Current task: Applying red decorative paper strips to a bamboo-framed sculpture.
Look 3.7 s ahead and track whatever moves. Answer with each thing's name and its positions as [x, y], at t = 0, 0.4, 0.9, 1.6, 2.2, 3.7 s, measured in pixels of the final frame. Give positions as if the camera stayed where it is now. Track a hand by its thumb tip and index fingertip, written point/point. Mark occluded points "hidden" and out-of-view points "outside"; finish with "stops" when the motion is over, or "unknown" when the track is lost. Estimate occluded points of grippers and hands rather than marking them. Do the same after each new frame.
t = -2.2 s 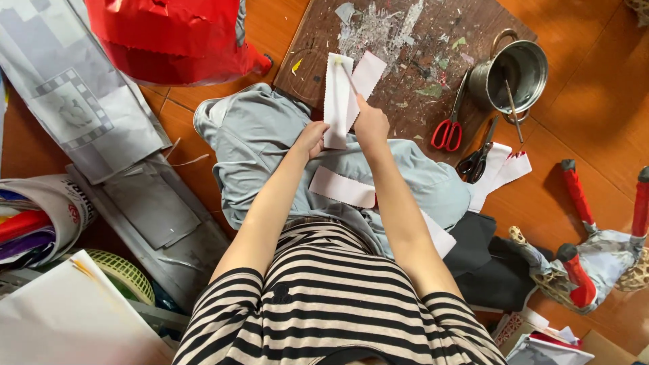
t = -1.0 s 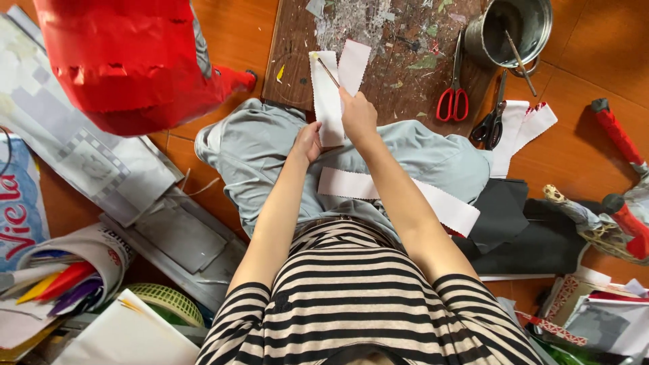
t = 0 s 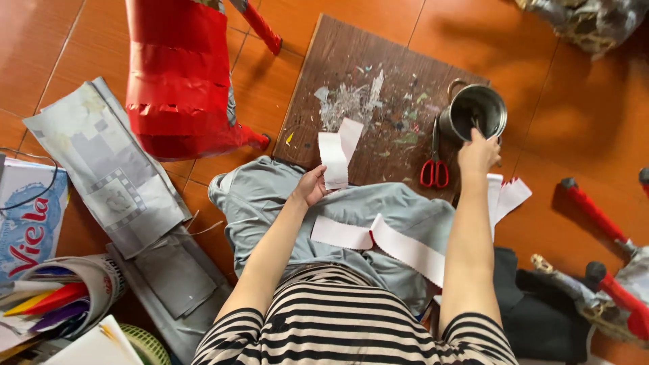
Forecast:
bamboo horse sculpture with red paper: [180, 56] [180, 56] [180, 56] [180, 56] [190, 24] [301, 98]
red paper strip with white back: [333, 160] [336, 155] [340, 173] [201, 73] [200, 17] [299, 79]
left hand: [324, 166]/[338, 165] [323, 148]/[335, 142] [328, 160]/[327, 150] [137, 72]/[140, 63] outside/[161, 4] [256, 39]/[290, 41]
right hand: [465, 139]/[467, 128] [344, 179]/[334, 169] [352, 166]/[350, 161] [288, 59]/[282, 58] [249, 11]/[246, 15] [362, 60]/[333, 51]

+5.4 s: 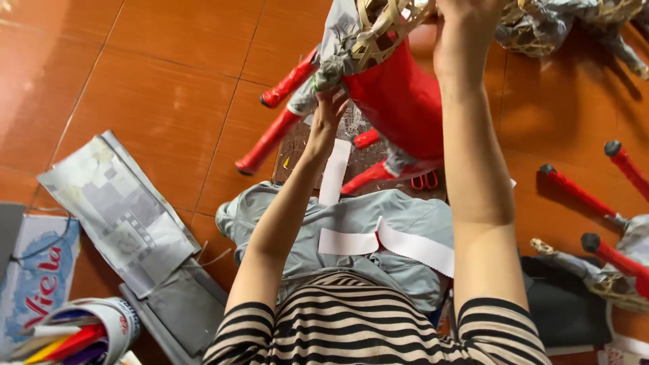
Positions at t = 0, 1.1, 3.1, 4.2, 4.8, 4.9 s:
bamboo horse sculpture with red paper: [385, 76] [361, 69] [381, 46] [388, 28] [385, 39] [386, 39]
left hand: [322, 93]/[339, 77] [326, 124]/[318, 106] [344, 95]/[344, 43] [353, 83]/[339, 24] [375, 38]/[391, 8] [374, 38]/[391, 7]

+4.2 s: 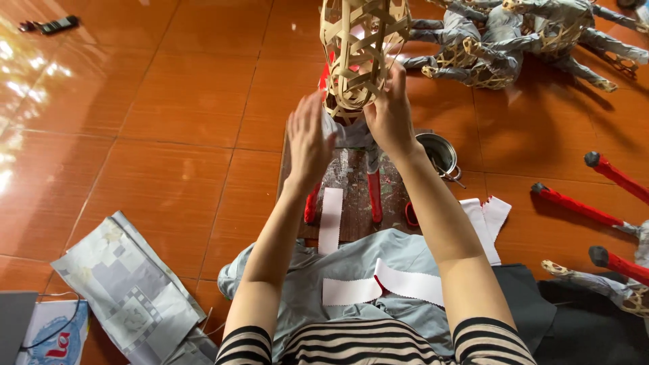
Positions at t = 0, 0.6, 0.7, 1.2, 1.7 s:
left hand: [336, 137]/[315, 94] [347, 100]/[354, 77] [346, 100]/[354, 76] [349, 100]/[355, 75] [356, 107]/[358, 79]
right hand: [364, 93]/[353, 72] [378, 80]/[374, 65] [379, 76]/[374, 66] [350, 83]/[369, 72] [365, 85]/[374, 74]

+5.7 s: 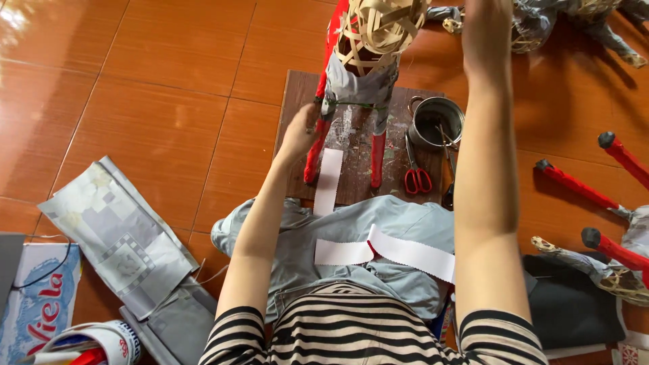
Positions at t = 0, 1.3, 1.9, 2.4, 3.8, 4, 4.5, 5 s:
bamboo horse sculpture with red paper: [362, 59] [359, 91] [361, 93] [354, 94] [376, 73] [390, 82] [392, 92] [374, 103]
left hand: [318, 126]/[313, 103] [331, 142]/[320, 109] [317, 139]/[316, 107] [324, 145]/[314, 109] [271, 114]/[237, 90] [243, 110]/[223, 99] [251, 116]/[234, 112] [291, 106]/[244, 69]

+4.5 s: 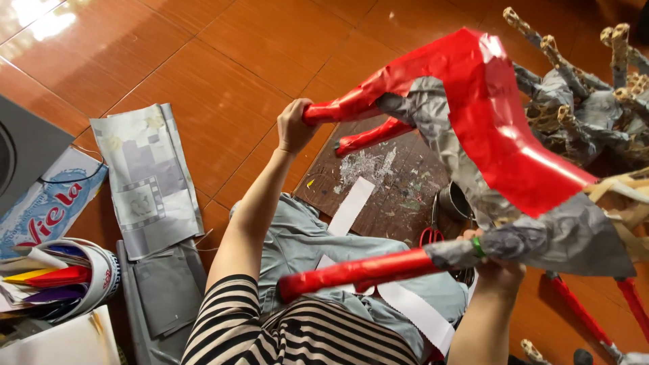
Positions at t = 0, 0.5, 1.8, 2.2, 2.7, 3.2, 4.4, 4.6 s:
bamboo horse sculpture with red paper: [497, 152] [483, 156] [419, 133] [420, 134] [417, 142] stops
red paper strip with white back: [351, 206] [351, 206] [351, 206] [351, 206] [351, 206] [349, 209] [338, 214] [331, 217]
thin glue stick: [481, 210] [481, 210] [481, 210] [481, 210] [481, 210] [486, 201] [469, 218] [413, 238]
left hand: [324, 113]/[312, 103] [367, 121]/[348, 71] [350, 175]/[352, 155] [352, 175]/[356, 151] [325, 220]/[325, 217] [328, 236]/[323, 223] [327, 236]/[331, 232] [323, 238]/[327, 232]
right hand: [499, 253]/[492, 249] [474, 248]/[472, 229] [397, 181]/[412, 163] [392, 191]/[404, 174] [382, 245]/[389, 236] [461, 219]/[465, 208] [453, 247]/[442, 241] [418, 270]/[409, 264]

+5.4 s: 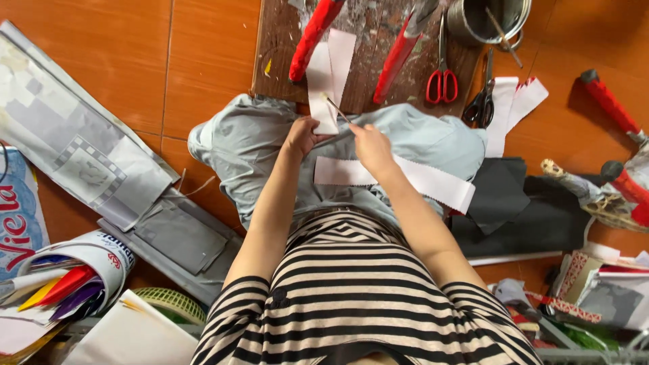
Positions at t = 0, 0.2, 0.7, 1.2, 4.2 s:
thin glue stick: [338, 109] [346, 139] [368, 139] [351, 62] hidden
right hand: [359, 135]/[350, 124] [370, 165]/[362, 154] [383, 165]/[376, 153] [353, 101]/[351, 86] unknown

